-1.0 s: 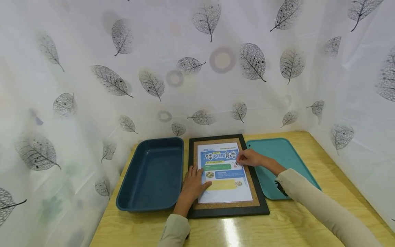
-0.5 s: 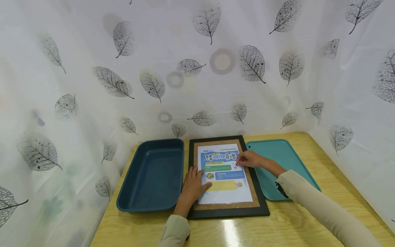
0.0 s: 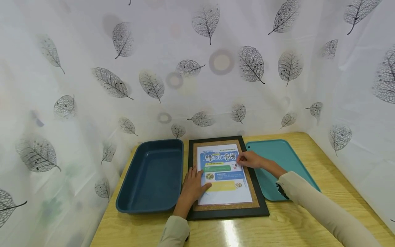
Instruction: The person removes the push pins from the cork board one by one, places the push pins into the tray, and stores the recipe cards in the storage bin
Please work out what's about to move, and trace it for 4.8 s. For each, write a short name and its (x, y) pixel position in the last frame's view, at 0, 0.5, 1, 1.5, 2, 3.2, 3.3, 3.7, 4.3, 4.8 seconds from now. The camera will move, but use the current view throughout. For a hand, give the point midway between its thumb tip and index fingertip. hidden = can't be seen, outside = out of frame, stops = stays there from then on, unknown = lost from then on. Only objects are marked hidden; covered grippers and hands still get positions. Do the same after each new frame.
small dark push pin: (238, 163) (242, 159) (244, 158) (247, 157) (251, 155) (252, 152) (252, 152) (252, 152) hidden hidden
right hand: (238, 163) (241, 162) (244, 161) (247, 158) (250, 157) (254, 158) (254, 158) (254, 158) (247, 158) (242, 159)

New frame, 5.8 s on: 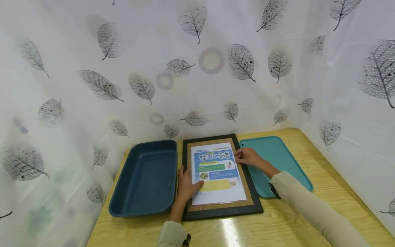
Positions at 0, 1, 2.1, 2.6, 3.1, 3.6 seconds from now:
colorful printed recipe card: (217, 172) (216, 171) (175, 159) (151, 166) (144, 172) (146, 178)
left hand: (196, 175) (191, 169) (147, 161) (125, 166) (119, 172) (122, 177)

